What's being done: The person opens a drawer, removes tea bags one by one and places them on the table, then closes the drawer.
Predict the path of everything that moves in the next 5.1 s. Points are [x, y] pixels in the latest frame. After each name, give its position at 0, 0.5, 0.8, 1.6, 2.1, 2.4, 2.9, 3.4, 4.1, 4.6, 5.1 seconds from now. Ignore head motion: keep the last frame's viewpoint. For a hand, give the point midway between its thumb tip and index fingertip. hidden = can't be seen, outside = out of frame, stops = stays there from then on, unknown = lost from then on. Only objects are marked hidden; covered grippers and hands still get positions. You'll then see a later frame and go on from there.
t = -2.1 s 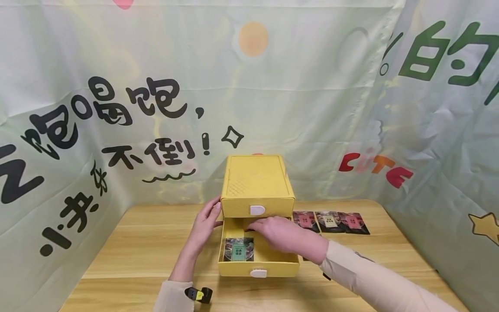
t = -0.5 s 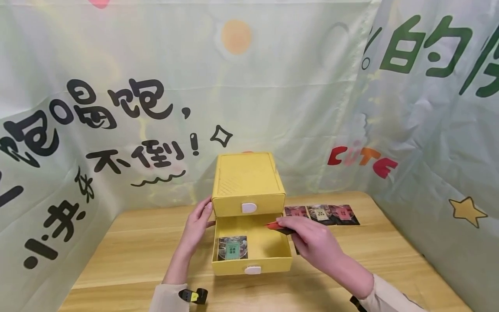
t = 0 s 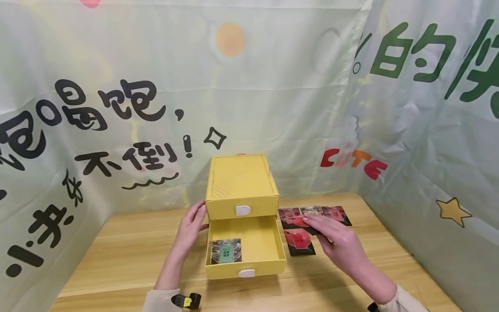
red and black flat tea sachet: [302, 224] [320, 223] [322, 227] [319, 232] [319, 235] [320, 237] [321, 240] [322, 236] stops
right hand: [314, 226] [333, 227] [334, 231] [330, 235] [329, 238] [329, 242] [325, 245] [327, 236] [306, 218] [271, 226] [241, 240]

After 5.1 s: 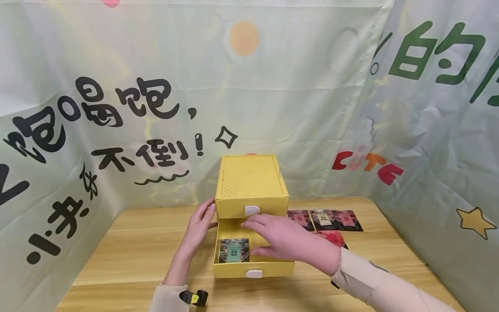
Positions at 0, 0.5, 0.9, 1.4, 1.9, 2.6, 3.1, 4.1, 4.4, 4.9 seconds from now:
green and black flat tea sachet: [234, 250] [234, 250] [231, 251] [232, 252] [234, 249] [241, 250] [249, 248] [276, 229] [294, 225] [321, 227]
right hand: [250, 241] [236, 249] [235, 253] [235, 253] [234, 250] [245, 253] [252, 249] [282, 227] [300, 221] [326, 221]

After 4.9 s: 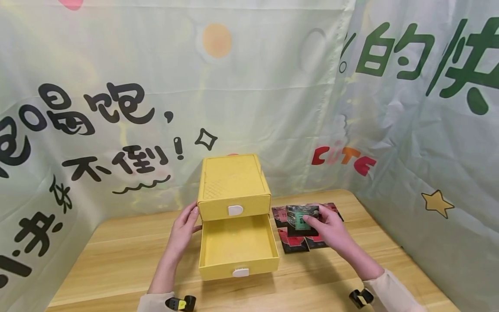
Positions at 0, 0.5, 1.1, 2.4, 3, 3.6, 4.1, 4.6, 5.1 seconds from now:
green and black flat tea sachet: [302, 220] [324, 220] [341, 222] [341, 233] stops
right hand: [307, 215] [332, 216] [350, 214] [351, 227] [351, 224] [332, 211] [306, 216] [272, 241] [242, 273]

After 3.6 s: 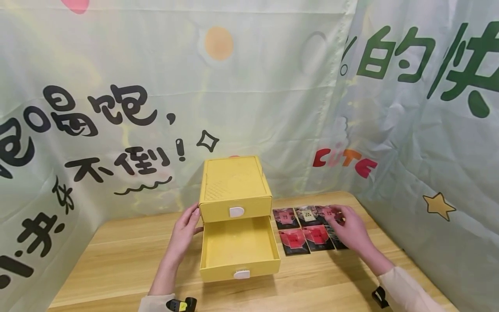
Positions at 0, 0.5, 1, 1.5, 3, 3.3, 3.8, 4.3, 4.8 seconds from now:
yellow drawer with white handle: [240, 255] [240, 255] [240, 255] [240, 255] [239, 245] [238, 241] [237, 234] [236, 228] [237, 228]
right hand: [333, 213] [307, 218] [273, 242] [243, 274] [241, 256] [241, 250] [239, 239] [241, 232] [245, 234]

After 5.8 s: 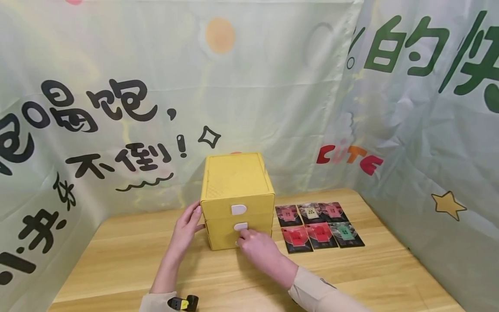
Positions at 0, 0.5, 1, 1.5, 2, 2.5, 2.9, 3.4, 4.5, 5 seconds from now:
yellow drawer with white handle: [238, 242] [239, 244] [241, 248] [242, 254] [243, 261] [244, 268] stops
shiny red tea packet: hidden hidden [255, 248] [255, 248] [255, 248] [255, 248] [255, 248] [255, 248] [252, 274] [254, 263]
right hand: [246, 243] [247, 246] [248, 255] [250, 264] [251, 278] [244, 308] outside [249, 270] [256, 279] [253, 261]

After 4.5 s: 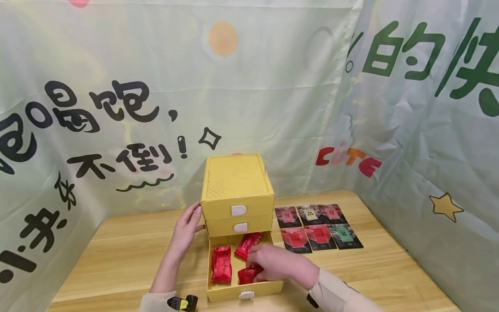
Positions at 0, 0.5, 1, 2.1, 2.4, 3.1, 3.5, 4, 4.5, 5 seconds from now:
shiny red tea packet: [251, 274] [253, 263] [274, 245] [310, 274] [305, 273] [304, 273] [304, 273] [300, 268] stops
right hand: [256, 279] [252, 262] [275, 240] [306, 266] [302, 264] [300, 262] [300, 261] [294, 245] [266, 246] [248, 254]

